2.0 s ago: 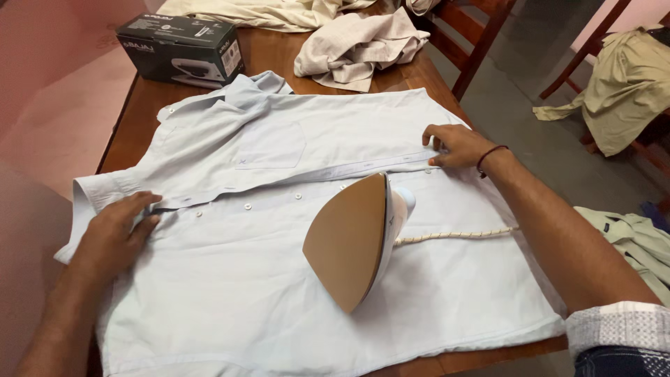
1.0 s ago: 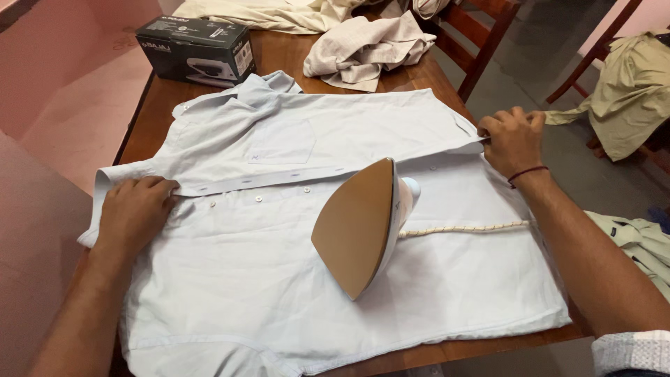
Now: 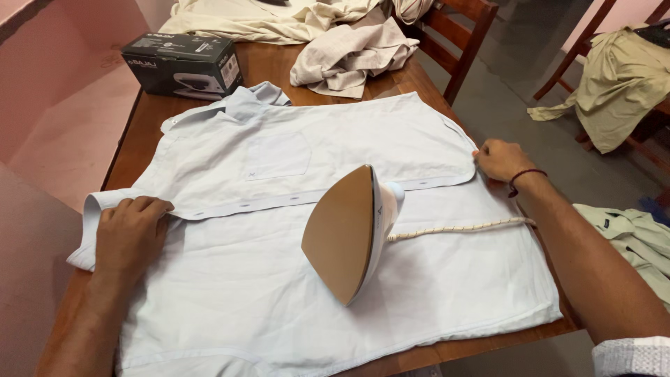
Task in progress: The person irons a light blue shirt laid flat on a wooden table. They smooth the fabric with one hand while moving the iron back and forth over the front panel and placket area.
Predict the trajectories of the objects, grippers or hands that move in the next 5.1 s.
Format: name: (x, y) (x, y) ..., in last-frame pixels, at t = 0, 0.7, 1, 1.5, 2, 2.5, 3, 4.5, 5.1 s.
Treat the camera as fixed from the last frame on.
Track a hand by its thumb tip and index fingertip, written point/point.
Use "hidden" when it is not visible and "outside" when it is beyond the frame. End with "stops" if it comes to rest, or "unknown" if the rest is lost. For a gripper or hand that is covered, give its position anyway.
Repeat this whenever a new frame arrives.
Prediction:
left hand: (166, 218)/(168, 208) (144, 214)/(150, 211) (154, 245)/(167, 225) (234, 204)/(228, 178) (236, 207)/(227, 180) (236, 209)/(221, 180) (236, 210)/(220, 180) (238, 211)/(236, 182) (238, 210)/(236, 181)
right hand: (474, 154)/(483, 159) (479, 173)/(480, 159) (486, 156)/(487, 144) (377, 168)/(379, 144) (423, 130)/(434, 114) (428, 125)/(442, 110) (371, 150)/(375, 131) (332, 161)/(328, 137) (414, 133)/(426, 114)

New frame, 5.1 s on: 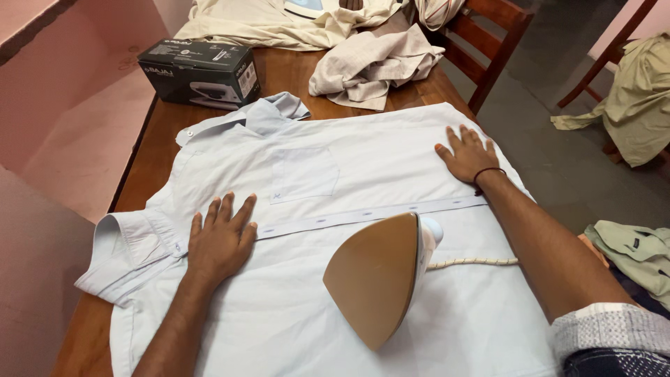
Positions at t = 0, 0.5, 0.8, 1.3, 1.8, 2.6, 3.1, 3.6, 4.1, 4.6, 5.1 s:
left hand: (253, 227)/(252, 196) (253, 229)/(251, 195) (301, 206)/(296, 177) (252, 203)/(236, 176) (238, 194)/(209, 172) (193, 158)/(187, 154) (222, 154)/(206, 146) (205, 138)/(199, 135) (209, 154)/(179, 134) (245, 199)/(224, 173) (228, 188)/(198, 170)
right hand: (437, 147)/(448, 127) (340, 193)/(336, 164) (331, 203)/(327, 169) (383, 177)/(384, 151) (440, 160)/(447, 139) (440, 158)/(447, 137) (439, 155)/(446, 135) (442, 157)/(449, 136) (441, 162)/(448, 141) stops

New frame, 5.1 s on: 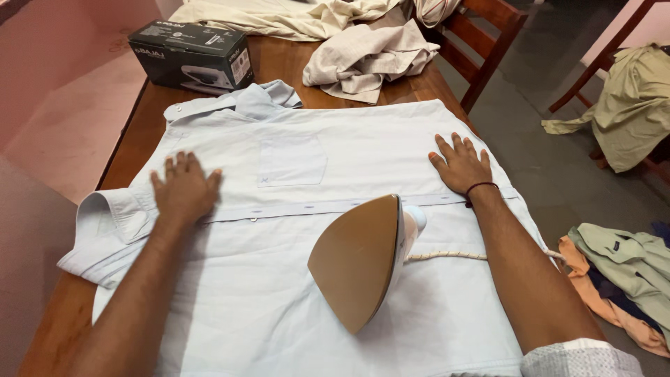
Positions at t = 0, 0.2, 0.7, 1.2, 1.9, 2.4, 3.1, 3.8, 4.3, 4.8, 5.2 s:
white and blue clothes iron: (366, 259) (366, 259) (366, 259) (366, 259) (366, 259) (366, 259) (369, 268) (360, 159) (297, 185) (308, 170) (318, 181)
left hand: (219, 173)/(189, 154) (261, 184)/(243, 157) (269, 194)/(254, 165) (233, 196)/(218, 170) (228, 204)/(213, 178) (229, 207)/(214, 180) (228, 206)/(213, 181) (223, 207)/(212, 186) (216, 210)/(200, 181) stops
right hand: (431, 158)/(439, 137) (410, 154)/(420, 130) (359, 175)/(354, 151) (429, 161)/(432, 141) (431, 166)/(434, 145) (433, 168)/(436, 147) (415, 273)/(379, 244) (365, 148)/(358, 122) (278, 174)/(284, 157) (287, 151)/(306, 139) (303, 169)/(314, 152)

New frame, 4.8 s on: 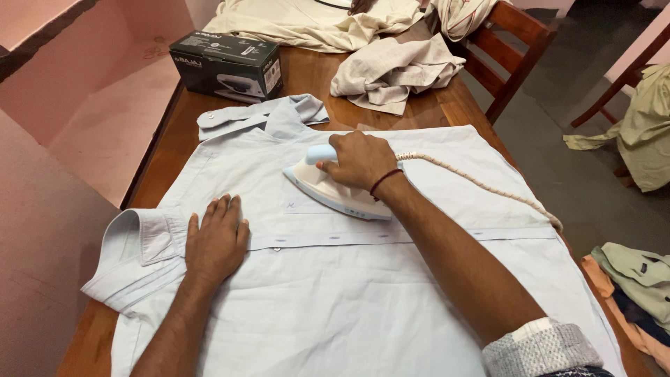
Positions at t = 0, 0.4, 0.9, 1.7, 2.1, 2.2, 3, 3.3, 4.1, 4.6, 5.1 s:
white and blue clothes iron: (339, 188) (349, 200) (353, 202) (382, 205) (394, 190) (397, 200) (422, 206) (430, 186) (405, 182) (374, 191) (393, 176)
left hand: (243, 223)/(234, 197) (243, 222)/(233, 196) (268, 211)/(259, 184) (264, 215)/(253, 188) stops
right hand: (320, 168)/(338, 156) (335, 188)/(345, 170) (338, 192)/(348, 174) (372, 199)/(377, 176) (376, 177)/(389, 160) (388, 193)/(391, 169) (426, 200)/(417, 181) (418, 170)/(428, 150) (390, 165)/(399, 143) (358, 170)/(373, 153) (375, 146)/(395, 141)

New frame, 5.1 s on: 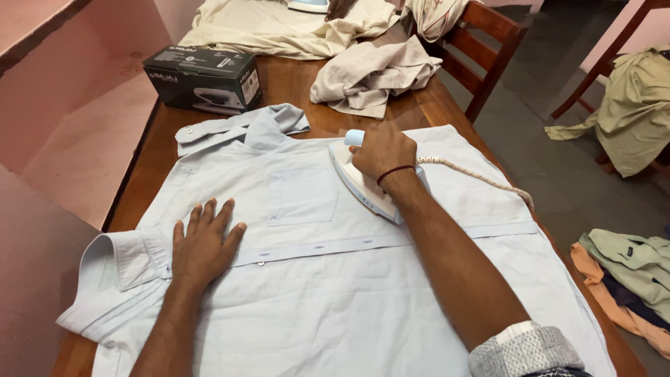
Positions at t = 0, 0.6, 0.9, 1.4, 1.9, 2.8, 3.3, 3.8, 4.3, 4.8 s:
white and blue clothes iron: (372, 178) (372, 205) (386, 185) (408, 196) (423, 199) (438, 180) (444, 184) (448, 184) (459, 189) (472, 188)
right hand: (351, 150)/(371, 143) (360, 197)/(367, 177) (369, 166)/(386, 152) (396, 187)/(401, 164) (415, 192)/(415, 169) (425, 158)/(440, 141) (432, 164)/(445, 147) (437, 167)/(450, 149) (450, 176)/(458, 155) (462, 175)/(470, 154)

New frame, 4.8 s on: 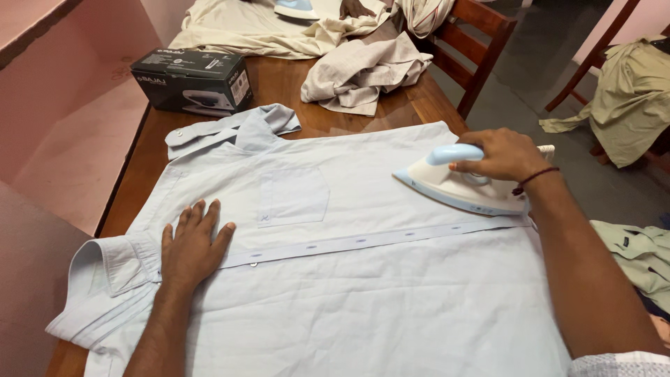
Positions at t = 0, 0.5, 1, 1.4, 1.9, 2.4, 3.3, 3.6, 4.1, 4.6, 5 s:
white and blue clothes iron: (462, 184) (469, 187) (397, 189) (284, 209) (291, 211) (322, 199) (331, 212) (344, 200) (361, 193) (364, 201) (368, 205)
left hand: (232, 227)/(215, 201) (231, 228)/(215, 202) (205, 226)/(204, 200) (196, 228)/(194, 210) (200, 229)/(193, 210) (204, 229)/(192, 209) (205, 228)/(193, 209) (204, 229)/(192, 210) (219, 229)/(194, 209) stops
right hand: (451, 172)/(459, 151) (457, 170)/(470, 152) (384, 177)/(387, 154) (263, 198)/(275, 177) (269, 200)/(284, 182) (297, 182)/(313, 167) (319, 207)/(325, 183) (322, 186)/(336, 167) (342, 181)/(358, 164) (350, 192)/(360, 172) (359, 201)/(361, 177)

